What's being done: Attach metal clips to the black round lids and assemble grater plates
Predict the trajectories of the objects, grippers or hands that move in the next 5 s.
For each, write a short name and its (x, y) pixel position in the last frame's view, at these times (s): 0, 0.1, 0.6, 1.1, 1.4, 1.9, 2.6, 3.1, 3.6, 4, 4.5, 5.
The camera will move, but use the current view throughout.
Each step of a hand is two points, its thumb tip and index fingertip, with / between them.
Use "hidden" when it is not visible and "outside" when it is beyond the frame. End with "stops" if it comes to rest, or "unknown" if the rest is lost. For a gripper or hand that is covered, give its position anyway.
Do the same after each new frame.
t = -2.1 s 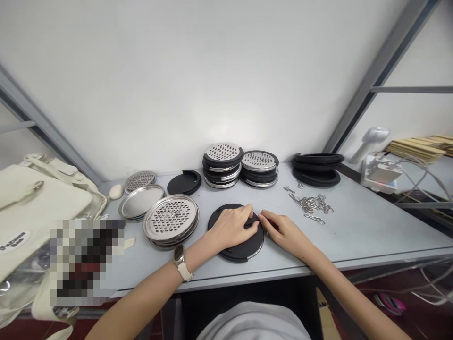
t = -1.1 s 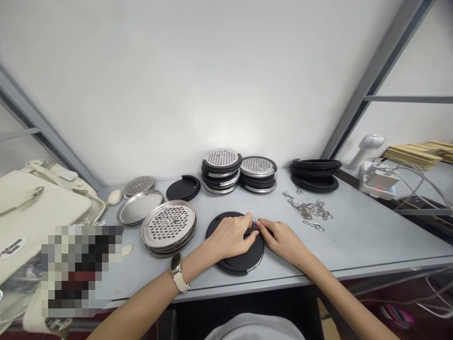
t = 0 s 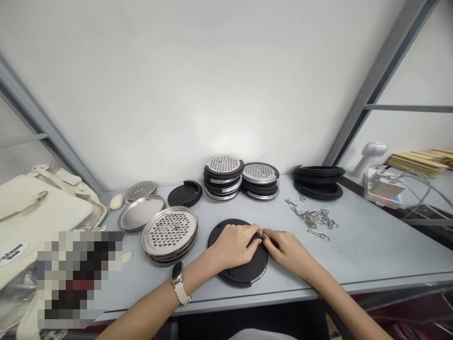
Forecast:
left hand: (259, 241)/(262, 234) (259, 241)/(263, 233) (258, 239)/(264, 231) (257, 238)/(263, 230) (257, 239)/(264, 230) (258, 238)/(263, 229) (258, 238)/(259, 228) (258, 239)/(259, 234) (259, 239)/(261, 233) (258, 239)/(261, 233) (252, 231)/(247, 226) (256, 242)/(255, 238)

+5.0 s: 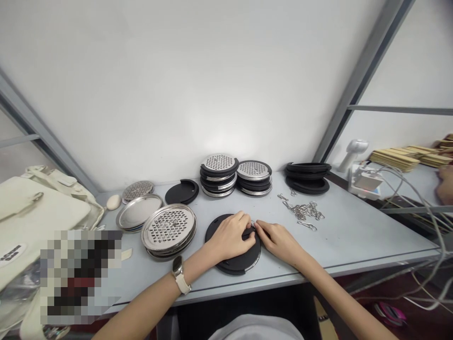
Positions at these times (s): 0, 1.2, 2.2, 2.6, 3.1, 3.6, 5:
left hand: (251, 234)/(250, 231) (252, 232)/(263, 223) (251, 232)/(261, 219) (251, 232)/(261, 220) (251, 232)/(261, 220) (252, 232)/(262, 222) (252, 233)/(256, 222)

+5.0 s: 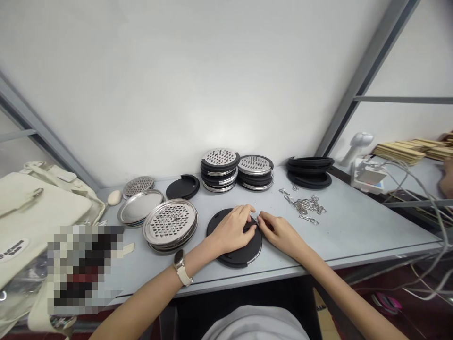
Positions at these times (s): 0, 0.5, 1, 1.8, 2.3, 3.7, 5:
right hand: (259, 220)/(263, 228) (258, 221)/(262, 232) (258, 222)/(261, 233) (258, 222)/(261, 233) (259, 222)/(262, 233) (259, 223)/(268, 233) (260, 224)/(272, 234)

